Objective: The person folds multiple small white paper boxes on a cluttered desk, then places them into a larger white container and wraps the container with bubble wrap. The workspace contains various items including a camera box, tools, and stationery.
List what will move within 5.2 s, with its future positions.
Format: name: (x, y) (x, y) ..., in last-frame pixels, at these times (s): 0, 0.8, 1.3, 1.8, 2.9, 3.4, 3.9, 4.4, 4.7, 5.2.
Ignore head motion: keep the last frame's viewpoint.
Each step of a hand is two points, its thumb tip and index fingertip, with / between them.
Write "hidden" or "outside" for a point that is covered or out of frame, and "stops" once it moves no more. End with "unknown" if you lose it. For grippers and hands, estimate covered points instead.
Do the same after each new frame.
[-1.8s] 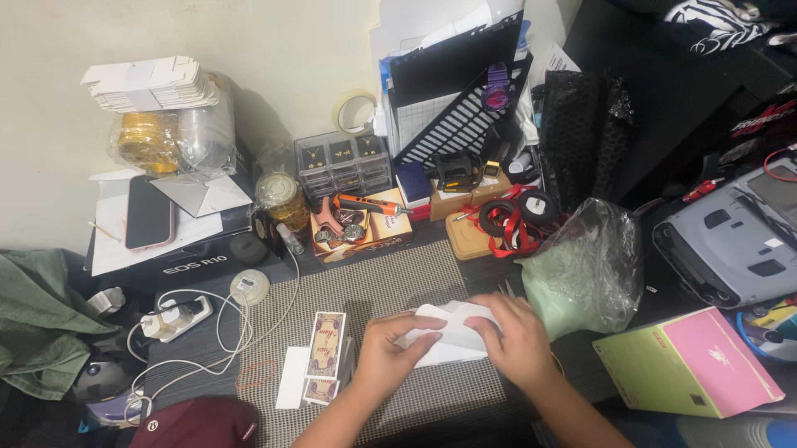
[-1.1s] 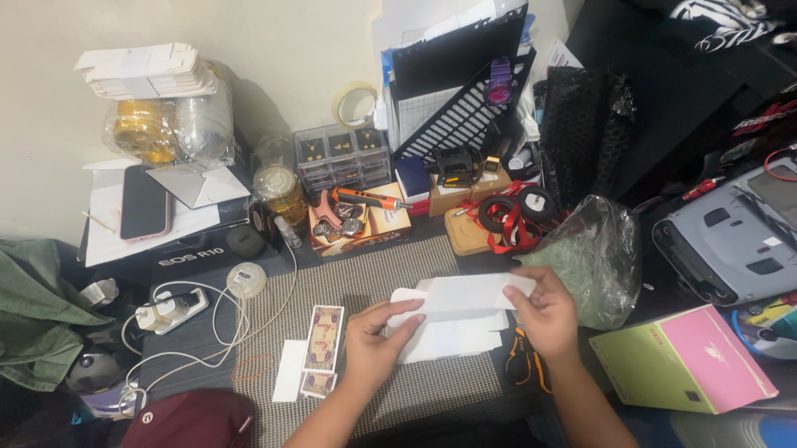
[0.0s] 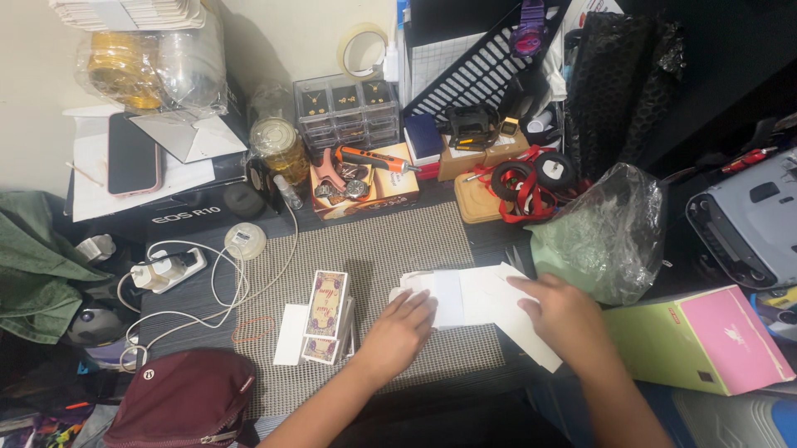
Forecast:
flat white box blank: (513, 311) (499, 309) (493, 307) (477, 299) hidden hidden hidden hidden hidden hidden
left hand: (427, 332)/(429, 314) (430, 331)/(432, 314) (428, 332)/(426, 325) (427, 331)/(423, 325) (429, 339)/(416, 310) (421, 308)/(413, 313) (409, 309)/(403, 315) (415, 311)/(389, 274) (419, 303)/(396, 286) (411, 308)/(408, 300)
right hand: (521, 306)/(511, 281) (489, 298)/(473, 281) (483, 293)/(477, 274) (470, 288)/(457, 266) (480, 334)/(464, 290) (471, 338)/(450, 272) (467, 340)/(444, 270) (479, 313)/(498, 250) (490, 301)/(510, 257) (489, 296)/(505, 261)

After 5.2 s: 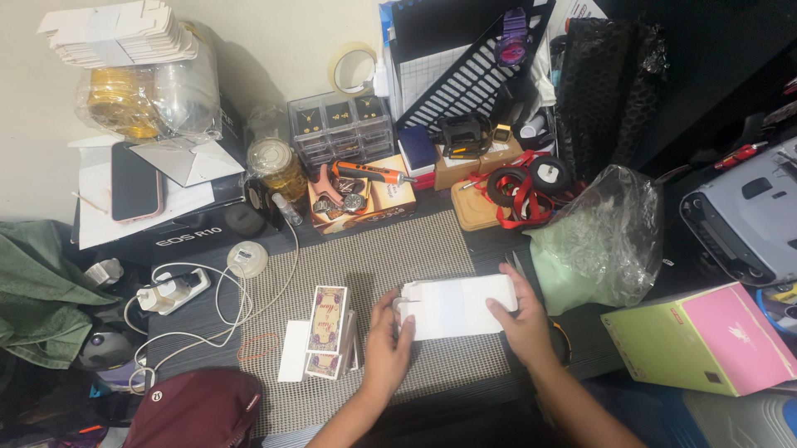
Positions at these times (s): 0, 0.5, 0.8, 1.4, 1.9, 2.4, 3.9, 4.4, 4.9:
banded bundle of flat white boxes: (456, 307) (453, 307) (453, 308) (451, 309) (450, 305) (395, 250) (408, 245) stops
small white box with ornate label: (327, 319) (327, 319) (327, 319) (327, 319) (327, 319) (329, 314) (423, 305) (435, 301) (425, 288)
left hand: (411, 318)/(409, 310) (404, 319)/(406, 311) (410, 319)/(396, 293) (410, 325)/(393, 287) (407, 351)/(407, 312) (350, 319)/(304, 277) (424, 334)/(437, 288) (427, 326)/(418, 279) (428, 308)/(401, 271)
right hand: (489, 303)/(503, 267) (483, 299)/(504, 265) (482, 303)/(500, 272) (467, 329)/(494, 261) (467, 336)/(425, 270) (416, 275)/(377, 219) (460, 299)/(455, 269) (484, 274)/(486, 265) (455, 311)/(458, 285)

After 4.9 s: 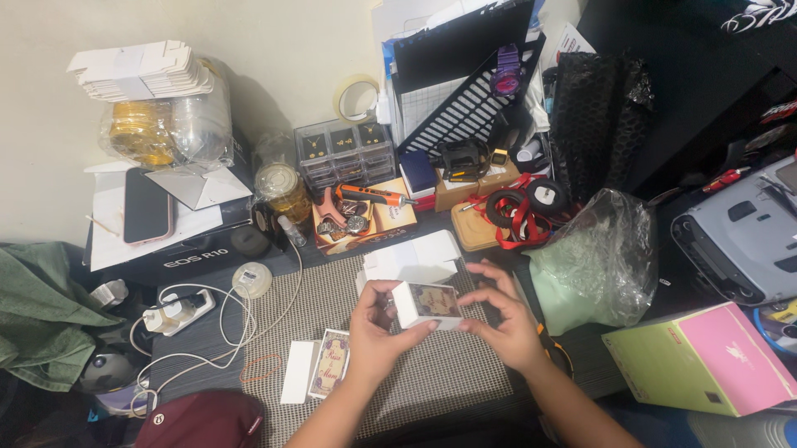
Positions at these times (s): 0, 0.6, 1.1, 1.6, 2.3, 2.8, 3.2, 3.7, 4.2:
small white box with ornate label: (427, 306) (427, 303) (435, 312) (439, 315) (455, 333) (457, 313) (448, 321) (455, 334) (453, 337)
left hand: (431, 327)/(404, 290) (441, 317)/(407, 286) (445, 331)/(447, 290) (437, 339)/(448, 292) (448, 356)/(451, 309) (446, 325)/(442, 285) (443, 324)/(446, 314) (446, 325)/(447, 316) (361, 363)/(327, 315)
right hand: (458, 329)/(460, 304) (448, 327)/(457, 327) (455, 325)/(456, 288) (479, 304)/(461, 281) (477, 319)/(466, 307) (501, 299)/(482, 281) (469, 307)/(468, 294) (462, 307)/(468, 287) (449, 311)/(461, 288)

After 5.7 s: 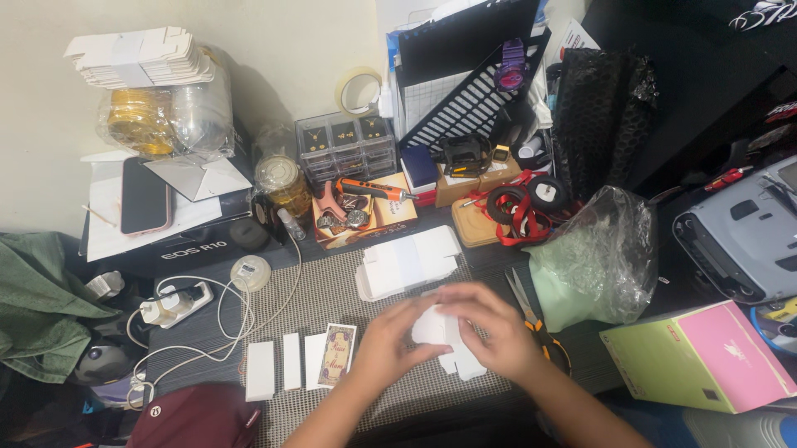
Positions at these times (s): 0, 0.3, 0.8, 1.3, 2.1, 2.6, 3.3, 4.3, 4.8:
small white box with ornate label: (435, 326) (433, 322) (438, 323) (451, 322) (444, 316) (442, 304) (453, 303) (448, 305) (455, 323)
left hand: (450, 353)/(440, 294) (441, 342)/(437, 302) (438, 347)/(440, 303) (452, 345)/(448, 301) (445, 342)/(426, 295) (458, 325)/(438, 279) (451, 324)/(463, 274) (442, 318)/(450, 264) (461, 338)/(461, 300)
right hand: (463, 323)/(443, 309) (449, 333)/(447, 300) (473, 317)/(459, 282) (479, 315)/(470, 295) (492, 306)/(490, 301) (467, 325)/(467, 314) (461, 321)/(468, 278) (484, 305)/(473, 273) (485, 292)/(476, 284)

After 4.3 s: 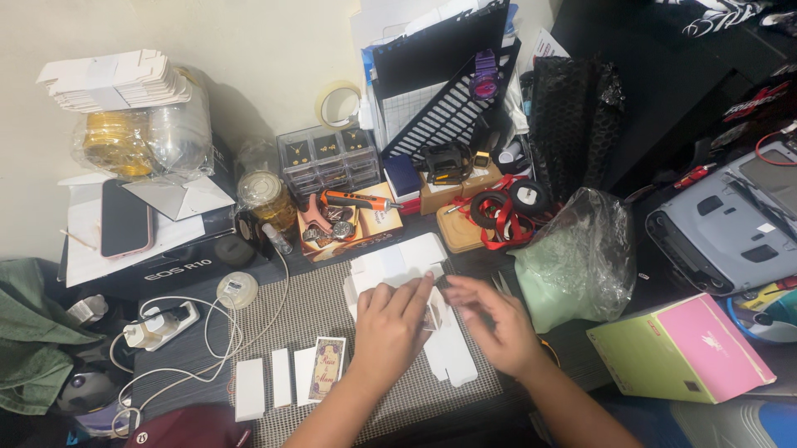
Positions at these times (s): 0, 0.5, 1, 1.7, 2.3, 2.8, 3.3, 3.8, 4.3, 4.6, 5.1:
small white box with ornate label: (428, 314) (438, 331) (435, 328) (472, 296) (443, 341) (444, 340) (429, 340) (431, 343) (441, 358) stops
small white box with ornate label: (327, 368) (327, 368) (327, 368) (327, 368) (327, 368) (327, 368) (319, 367) (337, 350) (421, 320) stops
left hand: (425, 326)/(429, 272) (444, 345)/(443, 307) (441, 329)/(440, 314) (410, 321)/(390, 282) (444, 373)/(430, 322) (451, 370)/(434, 314) (389, 340)/(368, 305) (355, 357)/(332, 309) (426, 343)/(415, 294) (431, 361)/(421, 297) (424, 347)/(420, 303)
right hand: (465, 311)/(452, 280) (467, 297)/(459, 290) (454, 313)/(454, 294) (484, 280)/(489, 263) (439, 331)/(431, 310) (443, 333)/(438, 311) (435, 340)/(425, 322) (432, 333)/(424, 318) (427, 339)/(431, 298) (452, 333)/(436, 324) (442, 333)/(439, 299)

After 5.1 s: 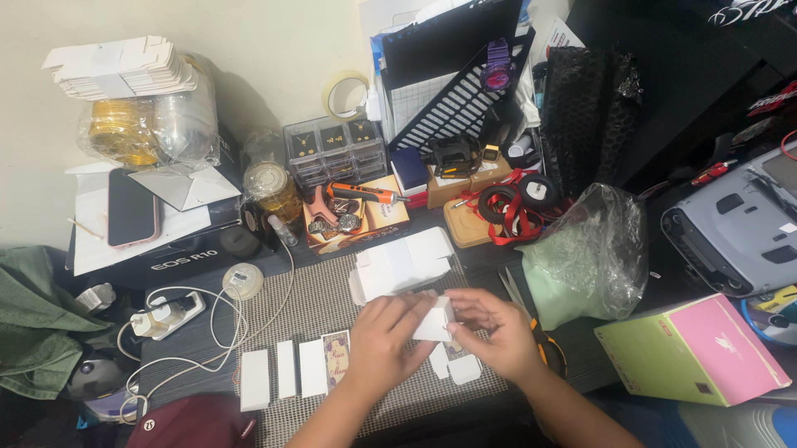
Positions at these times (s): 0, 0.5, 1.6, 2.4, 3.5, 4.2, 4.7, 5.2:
small white box with ornate label: (431, 321) (427, 319) (429, 303) (428, 316) (431, 330) (439, 321) (434, 322) (450, 332)
left hand: (434, 342)/(431, 297) (427, 338)/(428, 299) (428, 332)/(407, 286) (427, 338)/(428, 297) (429, 355)/(424, 309) (431, 333)/(434, 298) (431, 326)/(426, 303) (404, 304)/(408, 300)
right hand: (452, 329)/(449, 294) (470, 313)/(456, 279) (468, 318)/(474, 309) (436, 332)/(437, 290) (459, 322)/(450, 301) (461, 335)/(465, 324) (442, 329)/(437, 315) (457, 334)/(450, 308)

